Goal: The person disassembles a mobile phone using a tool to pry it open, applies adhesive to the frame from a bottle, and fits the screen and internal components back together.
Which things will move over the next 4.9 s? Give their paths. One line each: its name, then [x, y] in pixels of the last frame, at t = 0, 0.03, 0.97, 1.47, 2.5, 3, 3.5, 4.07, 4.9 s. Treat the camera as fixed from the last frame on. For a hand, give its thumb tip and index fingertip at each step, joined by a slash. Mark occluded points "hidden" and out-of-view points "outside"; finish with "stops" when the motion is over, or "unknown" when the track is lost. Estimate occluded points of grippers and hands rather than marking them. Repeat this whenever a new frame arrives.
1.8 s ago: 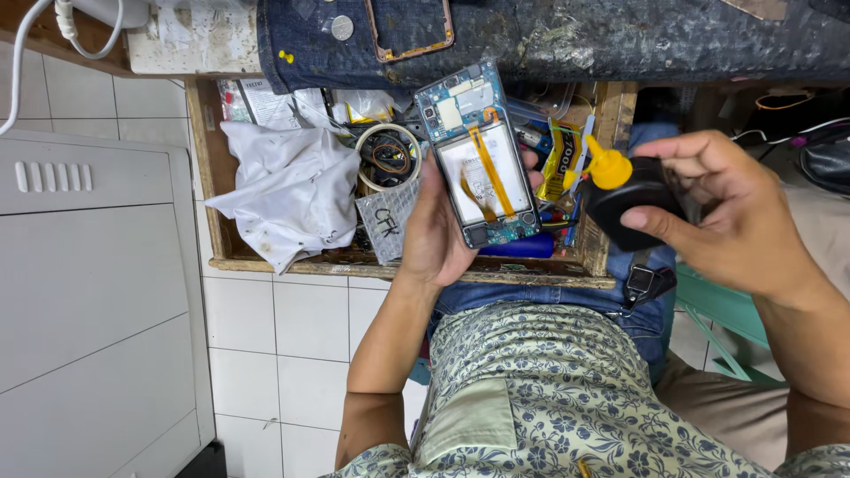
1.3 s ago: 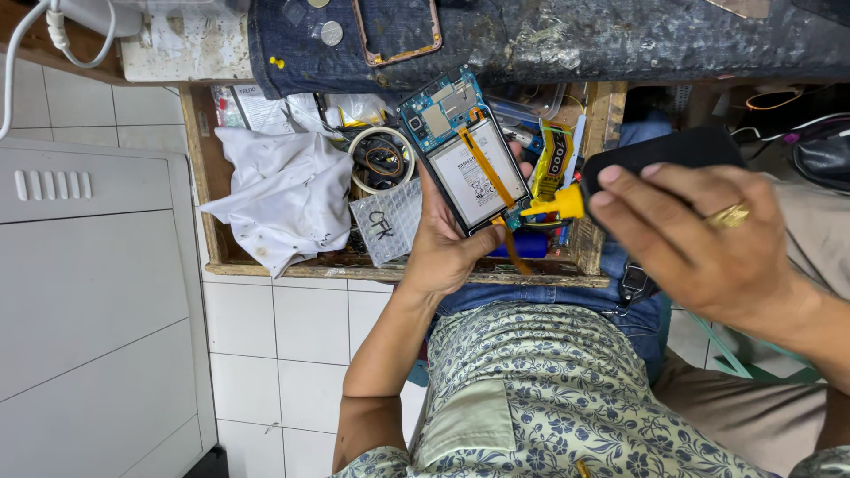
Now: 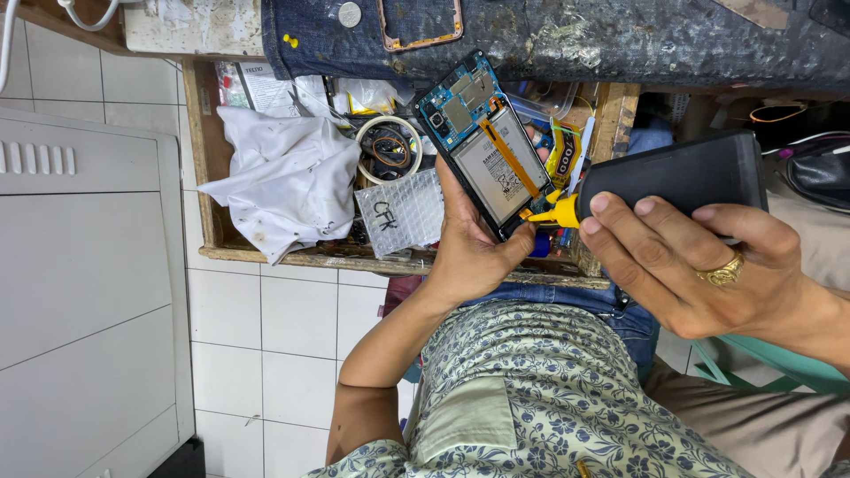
opened smartphone with orange flex cable: [483, 146] [484, 146] [486, 149] [485, 151] [481, 184] [481, 189] [484, 192] [509, 179] [499, 170]
thin metal pry blade: hidden hidden hidden hidden hidden hidden hidden [600, 186] [577, 178]
left hand: [531, 226]/[461, 125] [531, 226]/[461, 125] [533, 230]/[467, 131] [532, 231]/[469, 132] [501, 260]/[488, 151] [502, 264]/[484, 152] [506, 268]/[488, 159] [537, 246]/[517, 143] [530, 237]/[504, 135]

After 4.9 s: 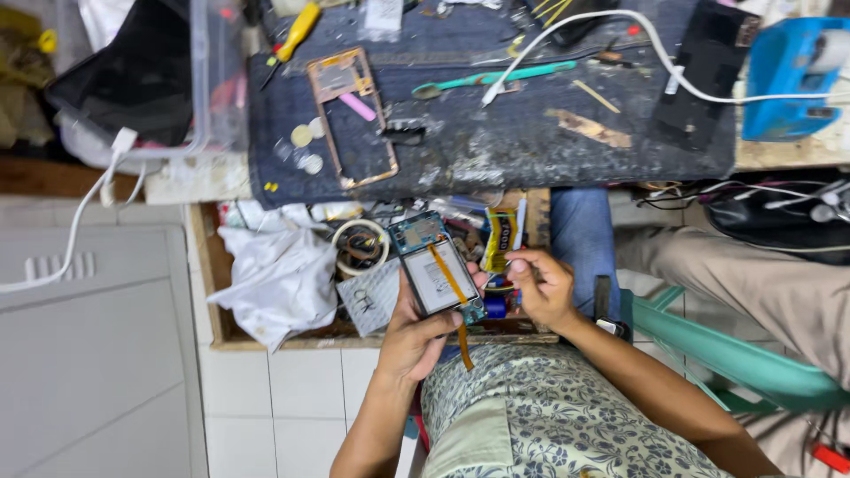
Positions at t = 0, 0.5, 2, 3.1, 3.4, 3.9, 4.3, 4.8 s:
opened smartphone with orange flex cable: [434, 270] [357, 277] [366, 280] [554, 154] [521, 149] stops
thin metal pry blade: [506, 259] [515, 259] hidden [571, 274] [502, 327] [422, 304] [404, 280] [396, 261]
bubble wrap sleeve marked A750 CFK: [372, 297] [372, 297] [372, 297] [372, 297] [372, 297] [375, 274] [362, 269] [354, 286]
white phone screen panel: hidden [452, 268] [452, 268] [452, 268] [452, 268] [439, 267] [432, 267] [427, 270]
yellow T-7000 glue tube: [499, 239] [499, 239] [499, 239] [499, 239] [499, 239] [468, 194] hidden hidden
light blue tweezers: [519, 223] [519, 223] hidden hidden hidden [493, 214] stops
left hand: [458, 327]/[431, 246] [393, 319]/[356, 255] [394, 324]/[363, 260] [539, 152]/[523, 125] [513, 341]/[506, 320] [429, 304]/[426, 297] [408, 285]/[403, 277] [403, 270]/[404, 266]
right hand: [516, 262]/[510, 256] [529, 255]/[523, 250] [520, 234]/[522, 212] [593, 277]/[594, 264] [511, 325]/[509, 309] [530, 246]/[493, 220] [524, 272]/[499, 263] [505, 272]/[488, 258]

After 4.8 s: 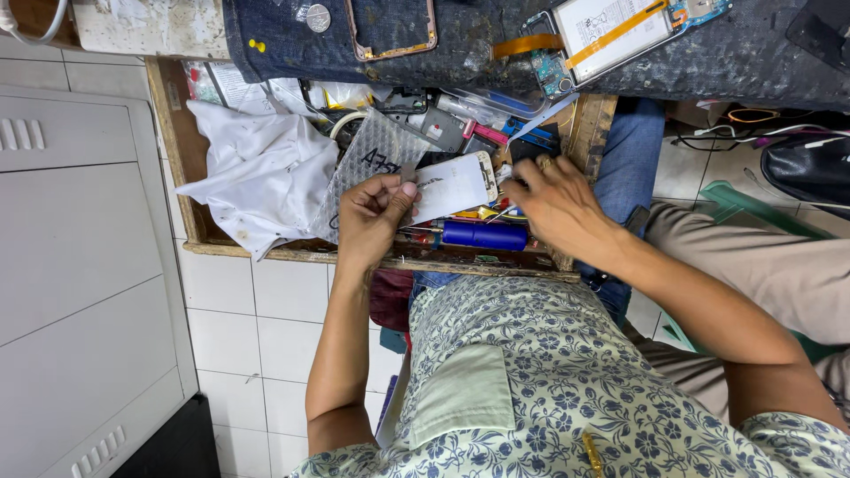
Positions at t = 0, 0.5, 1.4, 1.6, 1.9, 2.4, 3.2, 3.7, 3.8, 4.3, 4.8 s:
thin metal pry blade: [406, 178] [402, 176] [428, 181] [438, 186] [462, 198] [467, 203] hidden hidden hidden [463, 203] [468, 205]
yellow and black cutting pliers: hidden hidden [519, 190] [535, 189] [516, 211] [510, 220] [513, 229] [513, 230] [513, 229] [514, 221] [508, 222]
white phone screen panel: [450, 187] [448, 185] [466, 212] stops
left hand: [413, 190]/[415, 186] [408, 191]/[410, 187] [431, 194]/[435, 185] [442, 202]/[445, 195] [460, 215]/[465, 206] [467, 219]/[473, 208] [451, 233]/[464, 217] [451, 231]/[462, 217] [449, 225]/[456, 210] [466, 223]/[472, 211] [470, 222]/[474, 213]
right hand: [528, 207]/[512, 189] [540, 190]/[515, 165] [543, 222]/[521, 216] [526, 242]/[501, 203] [516, 231]/[497, 204] [527, 248]/[486, 223] [527, 257]/[484, 220] [528, 259]/[486, 224] [527, 258]/[488, 221] [526, 248]/[494, 216] [520, 248]/[500, 209]

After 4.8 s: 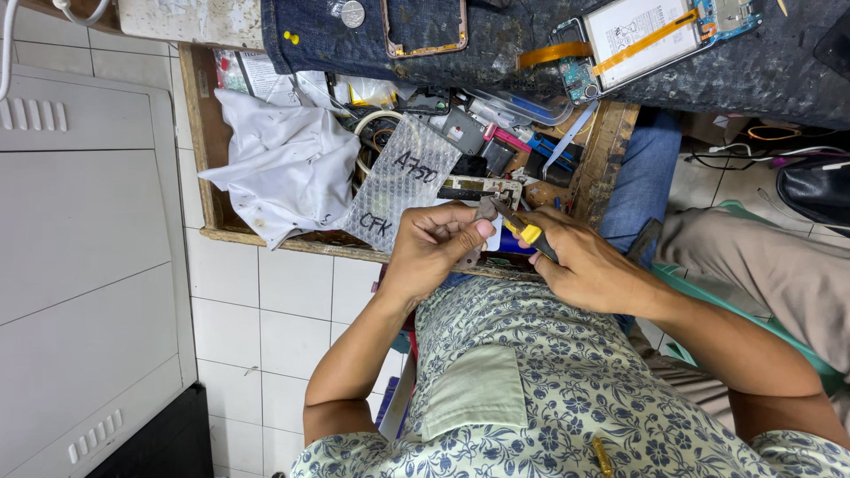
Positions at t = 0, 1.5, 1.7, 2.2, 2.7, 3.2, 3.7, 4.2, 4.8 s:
thin metal pry blade: [486, 211] [474, 206] [470, 211] [450, 208] [415, 203] [383, 198] [379, 202] [222, 162] [28, 113]
yellow and black cutting pliers: [525, 231] [515, 227] [511, 231] [490, 230] [429, 283] [437, 238] [438, 255] [432, 274] [562, 237]
left hand: [487, 229]/[491, 220] [478, 218]/[481, 213] [472, 221]/[476, 215] [454, 213]/[458, 218] [388, 267]/[397, 273] [369, 201]/[383, 197] [404, 205]/[409, 203] [291, 191]/[288, 202] [62, 78]/[58, 81]
right hand: [536, 258]/[517, 218] [530, 252]/[531, 219] [500, 245]/[519, 222] [480, 247]/[496, 253] [418, 293]/[431, 305] [428, 256]/[428, 270] [461, 292]/[426, 286] [469, 313]/[426, 304] [551, 264]/[558, 228]

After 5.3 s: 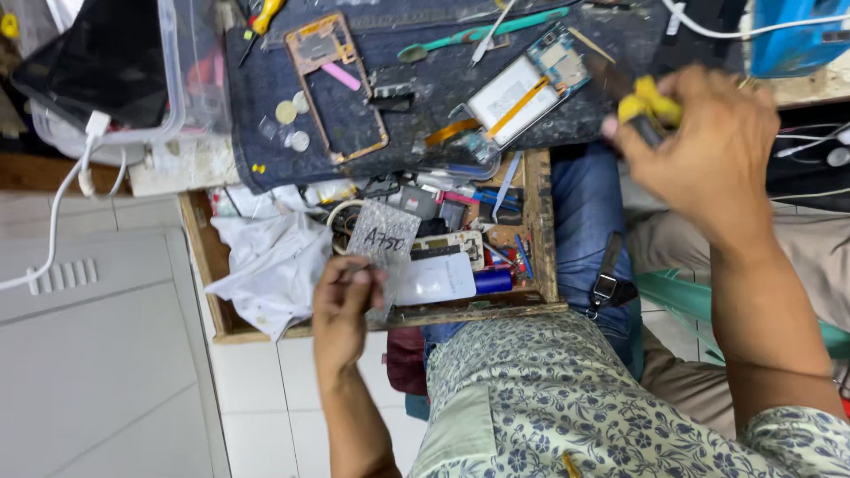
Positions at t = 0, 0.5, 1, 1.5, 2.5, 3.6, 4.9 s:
opened smartphone with orange flex cable: [522, 93] [522, 93] [522, 93] [555, 93] [479, 106] [444, 176] [383, 112]
thin metal pry blade: [356, 272] [460, 232] [527, 221] [591, 216] [565, 181] [527, 187] [481, 116]
yellow and black cutting pliers: [643, 104] [565, 170] [508, 218] [465, 256] stops
left hand: [361, 273]/[361, 262] [465, 245]/[463, 224] [538, 228]/[517, 184] [546, 142]/[533, 49] [457, 109]/[481, 84] [461, 180]/[439, 163] [447, 87]/[337, 71]
right hand: [605, 146]/[656, 114] [463, 271]/[460, 241] [544, 211]/[539, 205] [607, 191]/[602, 191] [563, 188]/[566, 177] [544, 189]/[547, 187] [486, 125]/[491, 122]

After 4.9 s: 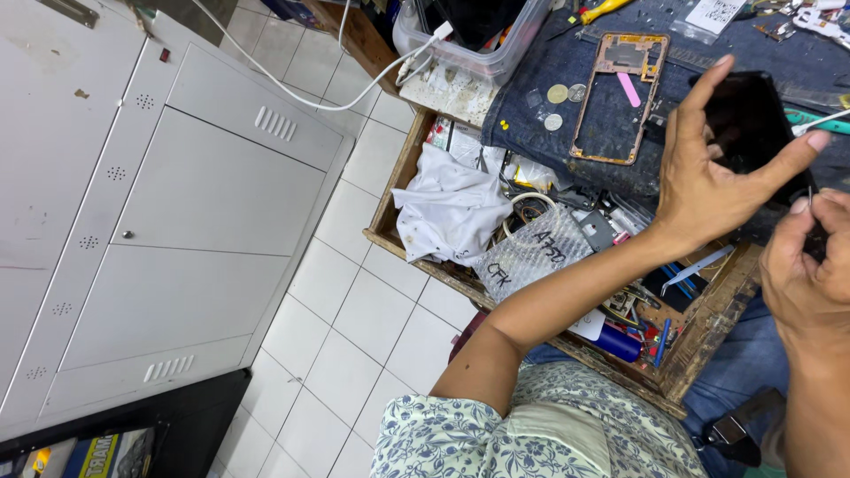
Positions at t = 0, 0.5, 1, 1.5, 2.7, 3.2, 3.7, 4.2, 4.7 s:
opened smartphone with orange flex cable: [754, 133] [763, 135] [772, 136] [747, 137] [782, 164] [784, 165] [787, 165] [773, 161] [786, 173]
thin metal pry blade: [810, 194] [825, 198] [824, 202] hidden outside outside outside hidden hidden
left hand: [827, 147]/[717, 80] [839, 152]/[727, 84] [847, 156]/[740, 86] [816, 148]/[724, 72] [838, 164]/[766, 76] [840, 167]/[766, 79] [841, 166]/[770, 78] [812, 165]/[744, 85] [796, 174]/[745, 91]
right hand: [805, 205]/[819, 205] [816, 217]/[829, 213] [822, 214]/[834, 219] [822, 206]/[829, 214] outside outside outside [846, 398]/outside outside

